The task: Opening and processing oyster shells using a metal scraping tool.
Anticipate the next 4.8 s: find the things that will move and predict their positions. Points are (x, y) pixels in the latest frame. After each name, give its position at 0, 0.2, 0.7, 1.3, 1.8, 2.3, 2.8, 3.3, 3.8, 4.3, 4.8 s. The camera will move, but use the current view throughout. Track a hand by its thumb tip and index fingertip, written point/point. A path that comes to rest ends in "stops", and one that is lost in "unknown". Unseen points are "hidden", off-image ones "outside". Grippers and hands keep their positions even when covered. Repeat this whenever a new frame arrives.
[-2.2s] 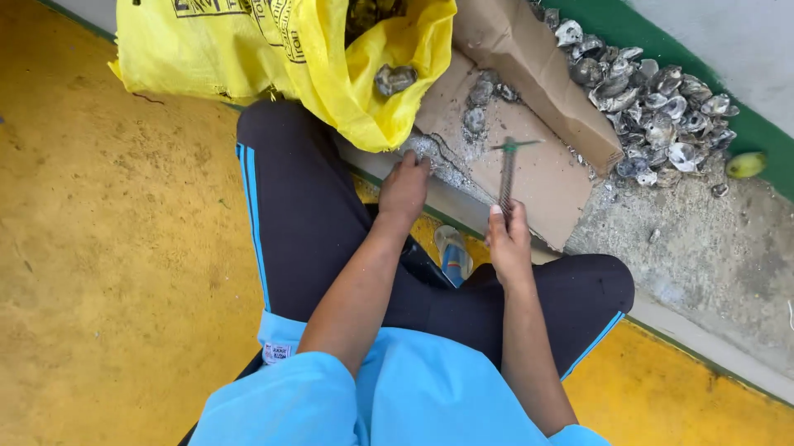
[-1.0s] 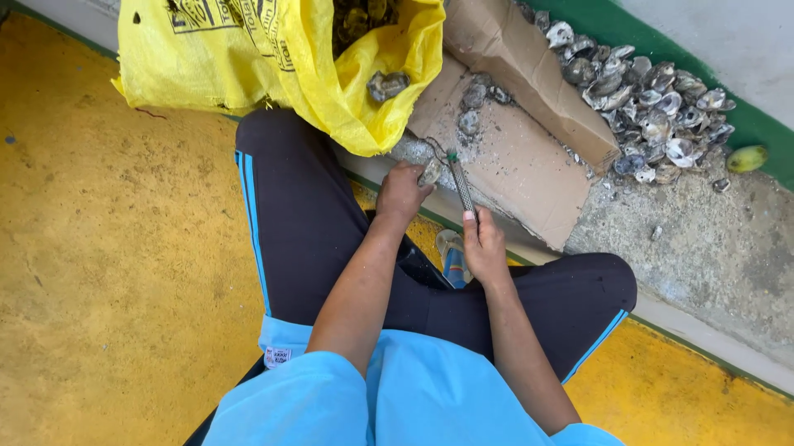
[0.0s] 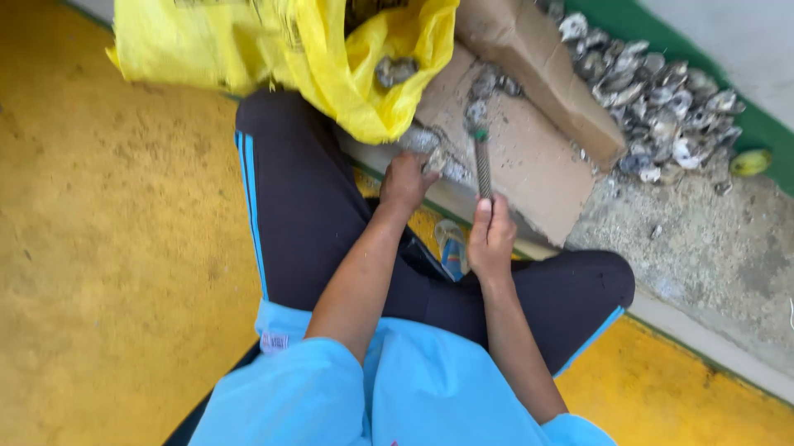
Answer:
metal rod pick hammer with green tip: (484, 168) (468, 175) (460, 176) (458, 177) (457, 173) (477, 163) (487, 164) (472, 169) (454, 178) (452, 178) (454, 187)
left hand: (439, 176)/(432, 160) (437, 177)/(426, 157) (441, 172)/(434, 155) (439, 175)/(430, 153) (440, 170)/(430, 157) (439, 170)/(431, 153) (436, 172)/(428, 158) (431, 184)/(425, 162) (433, 178)/(425, 158) (433, 172)/(427, 150) (425, 164)/(421, 176)
right hand: (477, 201)/(473, 201) (474, 200)/(472, 200) (474, 197)/(474, 203) (470, 199)/(472, 198) (474, 199)/(474, 198) (471, 206)/(472, 209) (477, 198)/(475, 196) (472, 197)/(472, 195) (466, 197)/(466, 202) (464, 198)/(466, 200) (475, 211)/(464, 215)

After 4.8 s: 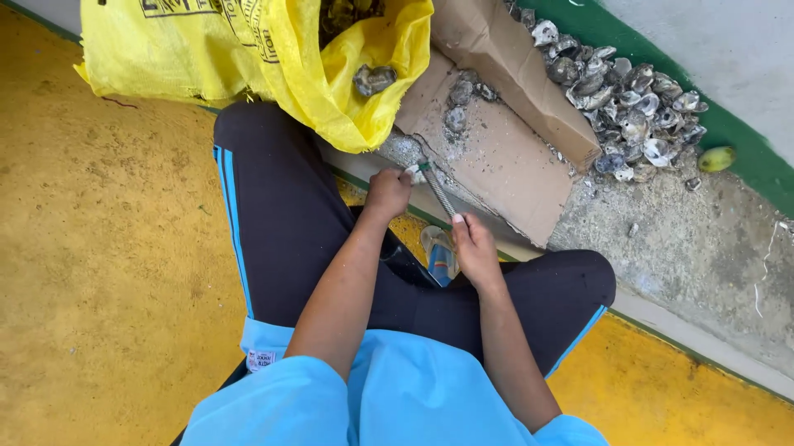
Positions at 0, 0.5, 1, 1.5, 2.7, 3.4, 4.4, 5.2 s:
metal rod pick hammer with green tip: (439, 195) (443, 194) (440, 195) (446, 193) (458, 192) (450, 196) (441, 206) (446, 202)
right hand: (459, 218)/(449, 222) (459, 218)/(459, 225) (458, 221)/(461, 221) (458, 223)/(457, 223) (458, 223)/(458, 225) (459, 218)/(461, 216) (448, 231)/(455, 213) (450, 230)/(447, 222)

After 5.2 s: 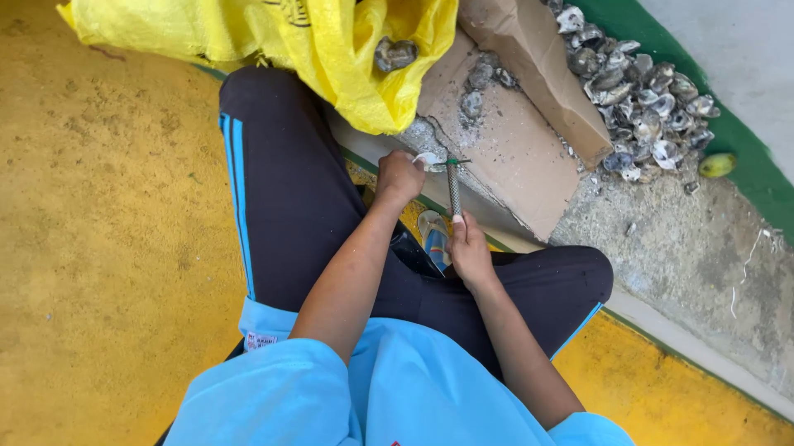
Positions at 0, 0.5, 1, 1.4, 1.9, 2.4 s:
metal rod pick hammer with green tip: (454, 192) (455, 189) (471, 184) (452, 190) (453, 191) (461, 189)
right hand: (456, 221)/(452, 212) (465, 222)/(466, 212) (472, 212)/(471, 204) (468, 220)/(473, 213) stops

